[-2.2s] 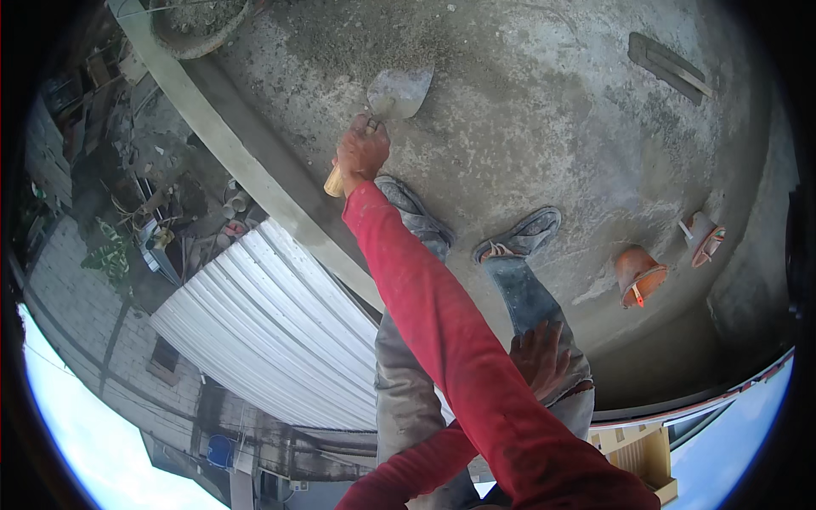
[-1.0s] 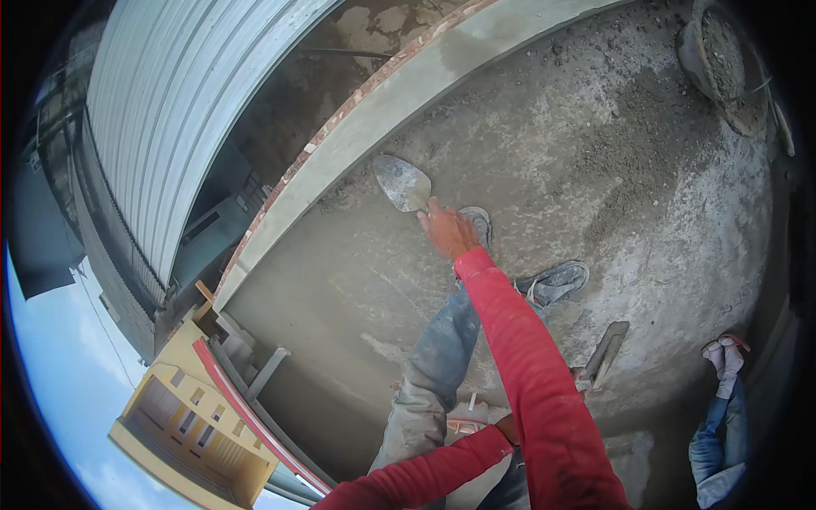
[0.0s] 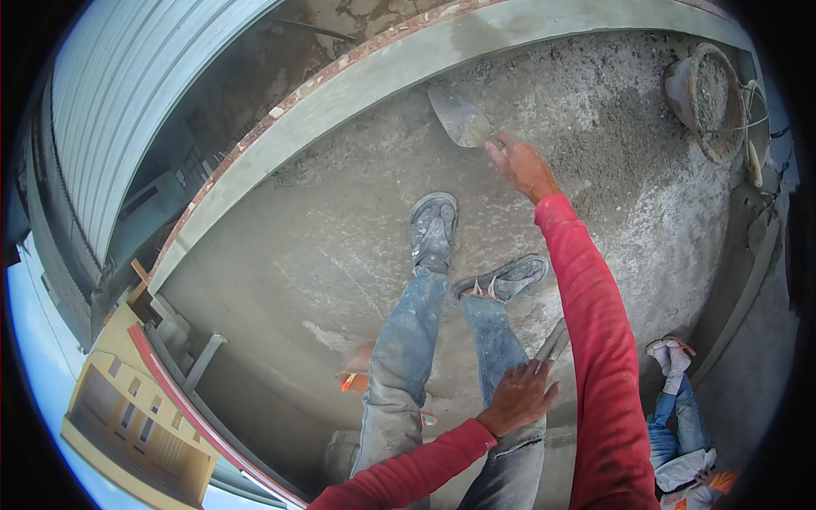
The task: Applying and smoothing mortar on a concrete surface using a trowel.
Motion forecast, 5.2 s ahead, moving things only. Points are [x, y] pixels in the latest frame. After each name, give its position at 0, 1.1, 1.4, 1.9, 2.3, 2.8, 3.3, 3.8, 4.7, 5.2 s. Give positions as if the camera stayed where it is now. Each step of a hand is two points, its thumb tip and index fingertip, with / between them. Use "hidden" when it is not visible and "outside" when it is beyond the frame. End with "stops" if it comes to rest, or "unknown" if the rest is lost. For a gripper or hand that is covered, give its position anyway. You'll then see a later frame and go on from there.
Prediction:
steel trowel with wooden handle: [469, 127] [498, 166] [362, 212] [377, 178] [577, 118] [523, 190] [592, 187] [479, 194] [583, 207] [576, 223]
left hand: [552, 387]/[545, 364] [557, 369]/[548, 343] [465, 418]/[449, 391] [430, 431]/[422, 415] [427, 425]/[424, 411] [430, 423]/[427, 409] [447, 432]/[447, 417] [468, 424]/[470, 409] [475, 427]/[470, 420] [476, 425]/[469, 418]
right hand: [488, 146]/[497, 140] [504, 185]/[515, 180] [388, 244]/[394, 224] [395, 207]/[403, 188] [575, 154]/[583, 146] [535, 216]/[542, 210] [590, 201]/[595, 203] [488, 214]/[498, 204] [593, 227]/[599, 224] [596, 234]/[601, 227]

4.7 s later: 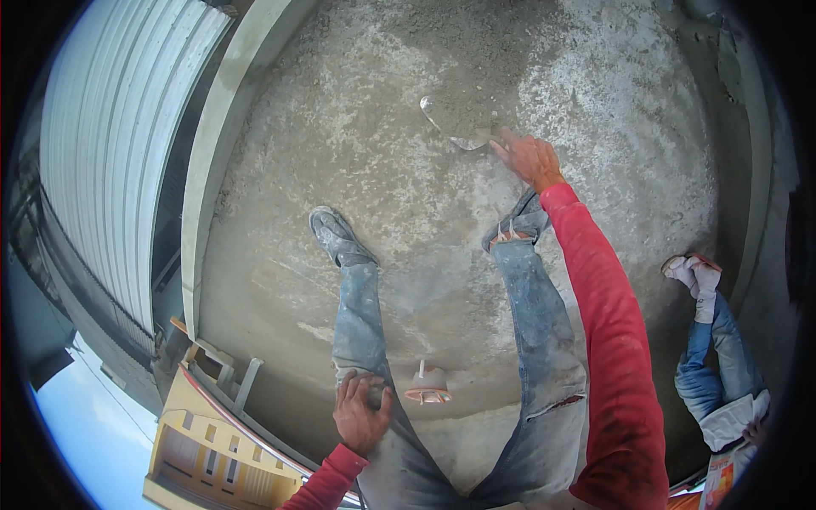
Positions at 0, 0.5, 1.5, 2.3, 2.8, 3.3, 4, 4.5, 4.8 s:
steel trowel with wooden handle: [469, 131] [473, 151] [491, 144] [308, 115] [319, 119] [344, 81] [337, 97] [359, 97] [430, 40]
right hand: [491, 148]/[503, 141] [502, 154]/[512, 143] [516, 155]/[525, 144] [326, 125]/[335, 115] [341, 122]/[356, 112] [367, 92]/[381, 81] [361, 96]/[379, 86] [386, 104]/[405, 99] [443, 69]/[459, 63]

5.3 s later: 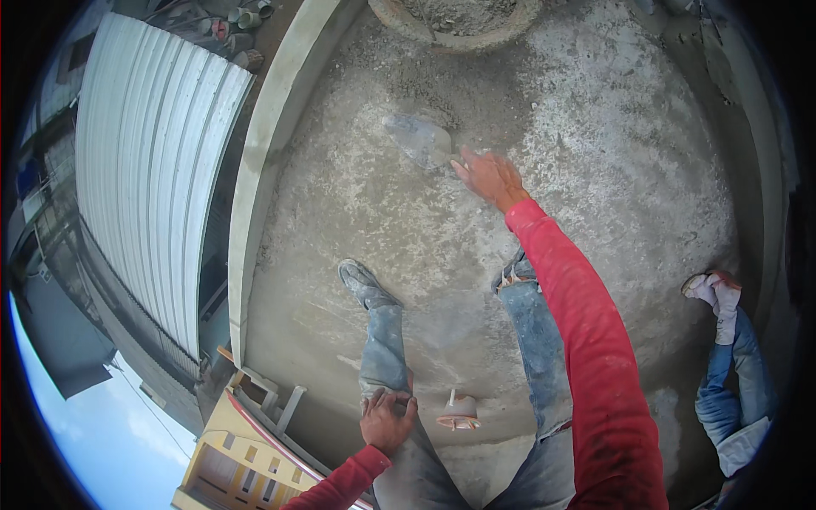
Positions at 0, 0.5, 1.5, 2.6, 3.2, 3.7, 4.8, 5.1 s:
steel trowel with wooden handle: [431, 147] [463, 166] [597, 194] outside [722, 273] [704, 269] outside outside
brownish bucket of mortar debris: [455, 18] [455, 18] [328, 203] [332, 245] stops
gray-green bucket holding a trowel: outside outside outside outside [717, 292] [710, 314] hidden hidden
left hand: [413, 402]/[405, 398] [409, 358]/[397, 345] [298, 223]/[316, 235] [599, 386]/[581, 364] [534, 447]/[534, 417] outside [526, 197]/[509, 143] [532, 255]/[513, 190]
right hand: [459, 171]/[468, 159] [492, 196]/[500, 189] [595, 270]/[608, 261] [610, 5]/outside [708, 313]/[713, 303] [693, 290]/[693, 290] outside outside

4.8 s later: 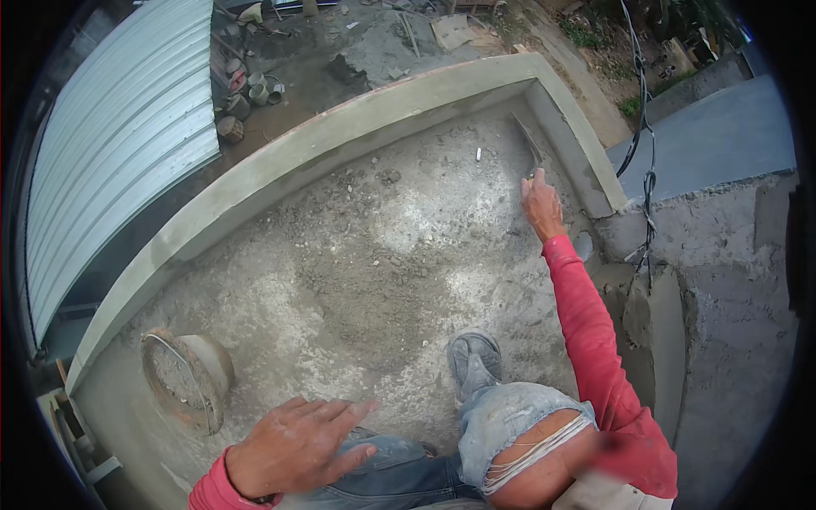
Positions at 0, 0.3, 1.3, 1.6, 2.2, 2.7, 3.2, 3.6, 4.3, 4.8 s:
steel trowel with wooden handle: [530, 150] [451, 204] [446, 199] [492, 240] [532, 222] [548, 207] [490, 248] [434, 267] [403, 276] [319, 341]
left hand: [374, 454]/[374, 399] [365, 508]/[360, 452] [290, 327]/[291, 312] [291, 316]/[278, 301] [282, 323]/[270, 307] [294, 317]/[283, 301] [296, 320]/[284, 304] [313, 316]/[290, 299] [339, 302]/[319, 281] [238, 350]/[227, 324]
right hand: [523, 186]/[533, 184] [469, 232]/[479, 222] [452, 248]/[464, 235] [491, 275]/[503, 269] [526, 252]/[527, 267] [536, 233]/[535, 247] [499, 269]/[502, 284] [448, 291]/[460, 302] [420, 289]/[433, 300] [326, 357]/[340, 357]

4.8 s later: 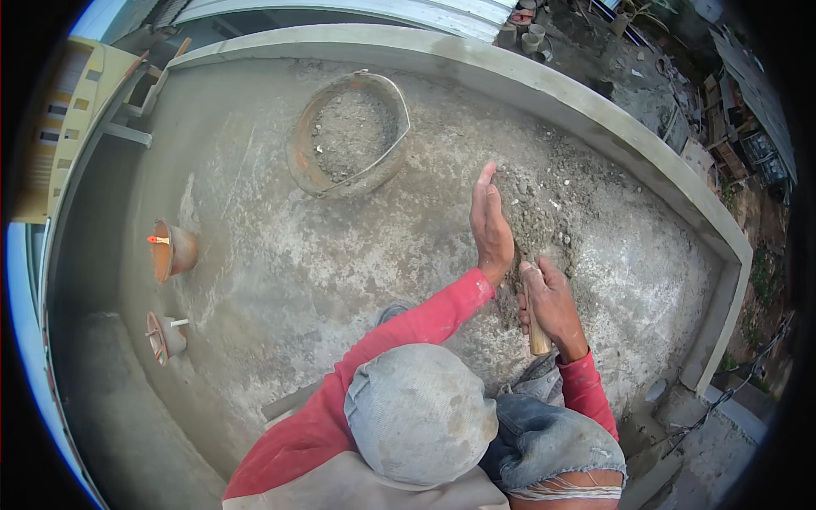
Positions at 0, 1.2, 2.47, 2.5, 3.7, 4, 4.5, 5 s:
steel trowel with wooden handle: [527, 249] [588, 158] [638, 188] [636, 193] [579, 243] [583, 177] [572, 187] [568, 204]
left hand: [472, 182]/[471, 158] [320, 144]/[298, 127] [534, 208]/[537, 180] [533, 211]/[536, 184] [541, 206]/[533, 176] [542, 228]/[542, 200] [529, 216]/[518, 184] [531, 220]/[520, 187]
right hand: [521, 262]/[520, 274] [601, 200]/[606, 184] [643, 227]/[650, 216] [642, 228]/[649, 216] [589, 267]/[589, 272] [592, 211]/[600, 205] [591, 208]/[593, 198] [599, 213]/[598, 216]

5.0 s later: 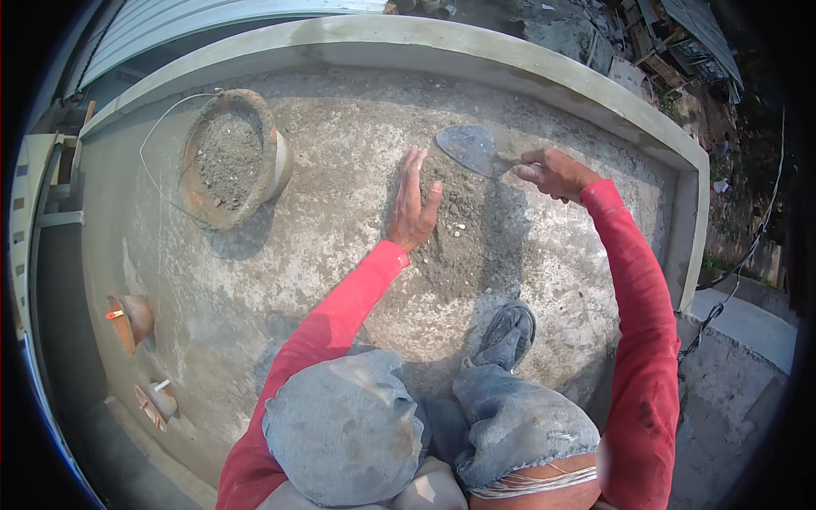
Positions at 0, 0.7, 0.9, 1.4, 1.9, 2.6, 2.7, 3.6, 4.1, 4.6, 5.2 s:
steel trowel with wooden handle: [481, 153] [477, 158] [483, 134] [495, 135] [491, 206] [260, 154] [269, 138] [511, 218] [483, 270] [416, 242] [259, 133]
right hand: [517, 155]/[519, 158] [515, 159]/[519, 153] [508, 153]/[513, 144] [515, 166]/[519, 164] [509, 234]/[514, 242] [286, 196]/[299, 180] [304, 176]/[314, 155] [516, 268]/[524, 257] [503, 303]/[504, 310] [418, 273]/[425, 279] [315, 176]/[318, 146]

